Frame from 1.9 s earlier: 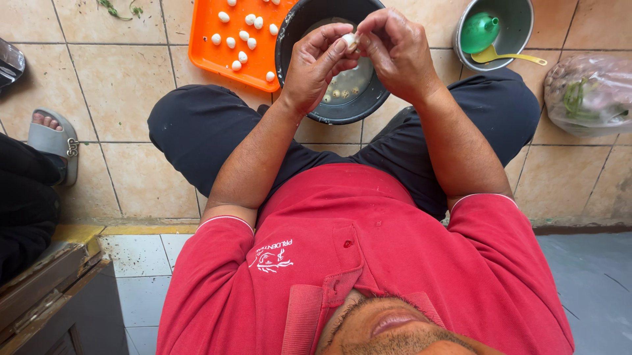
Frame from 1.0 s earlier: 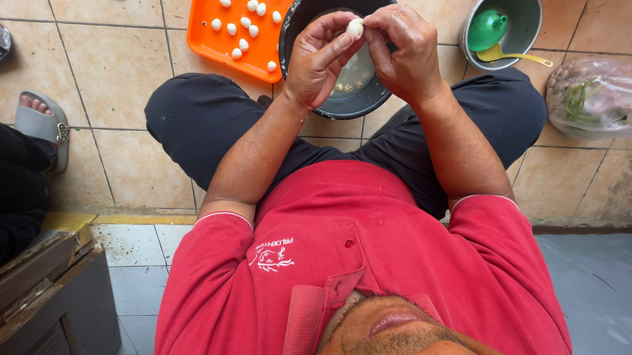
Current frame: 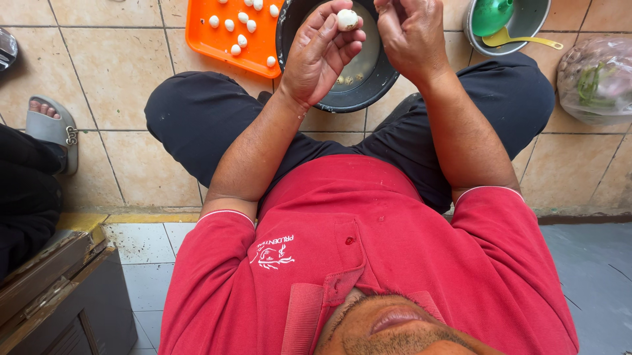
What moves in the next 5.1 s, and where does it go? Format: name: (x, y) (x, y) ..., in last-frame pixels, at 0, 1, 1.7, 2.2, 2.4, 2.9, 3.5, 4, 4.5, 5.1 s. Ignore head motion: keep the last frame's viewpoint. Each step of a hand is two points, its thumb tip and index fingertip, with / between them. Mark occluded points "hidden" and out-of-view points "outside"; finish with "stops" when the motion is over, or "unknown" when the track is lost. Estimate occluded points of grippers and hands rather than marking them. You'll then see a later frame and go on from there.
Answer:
small white quail egg: (347, 20) (357, 30) (354, 32) (346, 24) (348, 28) (350, 26) (349, 24) (348, 30) (343, 20) (348, 25)
left hand: (330, 21)/(345, 5) (361, 45)/(359, 17) (349, 30)/(354, 20) (338, 19)/(344, 8) (343, 22)/(349, 10) (357, 39)/(352, 5) (354, 33)/(354, 4) (356, 42)/(356, 15) (332, 22)/(354, 17) (358, 34)/(357, 10)
right hand: outside/(380, 4) (370, 21)/(372, 18) (365, 28)/(367, 25) (352, 35)/(362, 14) (347, 33)/(352, 19) (357, 25)/(355, 18) (364, 22)/(366, 16) (355, 28)/(362, 28) (381, 6)/(370, 12) (361, 18)/(356, 13)

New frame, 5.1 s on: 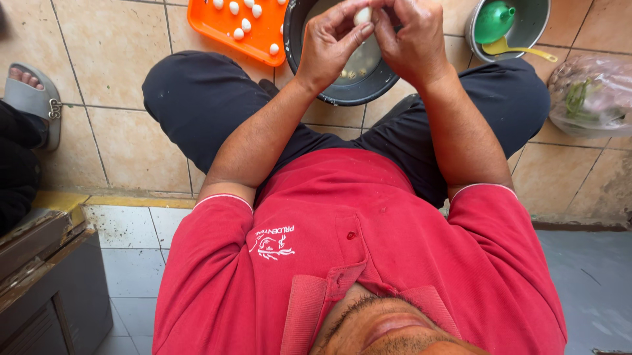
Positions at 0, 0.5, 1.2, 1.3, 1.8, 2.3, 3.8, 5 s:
small white quail egg: (362, 17) outside (234, 27) stops
speckled quail egg: hidden hidden hidden hidden hidden (382, 29) outside (372, 13)
left hand: (372, 26)/(373, 2) outside (335, 67)/(339, 56) (332, 72)/(339, 61) (346, 47)/(350, 25) (298, 42)/(273, 1) (368, 18)/outside (368, 23)/(375, 7)
right hand: (377, 10)/(374, 4) (371, 74)/(369, 70) (355, 53)/(356, 40) (360, 56)/(359, 49) (324, 82)/(327, 84) (376, 43)/(375, 26) (375, 9)/outside (389, 13)/(388, 8)

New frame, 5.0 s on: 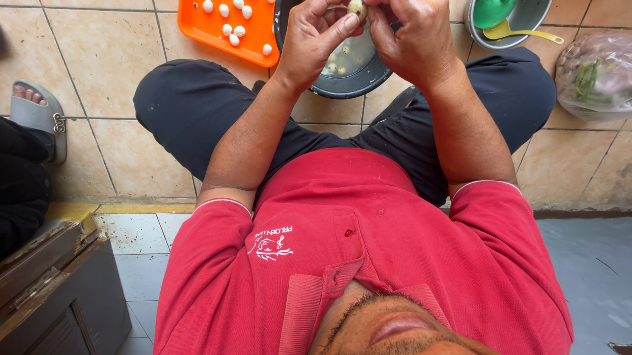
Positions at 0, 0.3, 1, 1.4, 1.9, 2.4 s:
speckled quail egg: (355, 10) (359, 12) (344, 1) (352, 5) (333, 14) (354, 23)
left hand: (353, 21)/(359, 3) (360, 27)/(361, 7) (334, 5)/outside (358, 25)/outside (341, 31)/(331, 2) (355, 39)/(354, 17)
right hand: (372, 9)/(371, 4) (376, 14)/(376, 7) outside/(394, 6) (364, 8)/(366, 2) (370, 18)/(373, 10) (368, 29)/(364, 15)

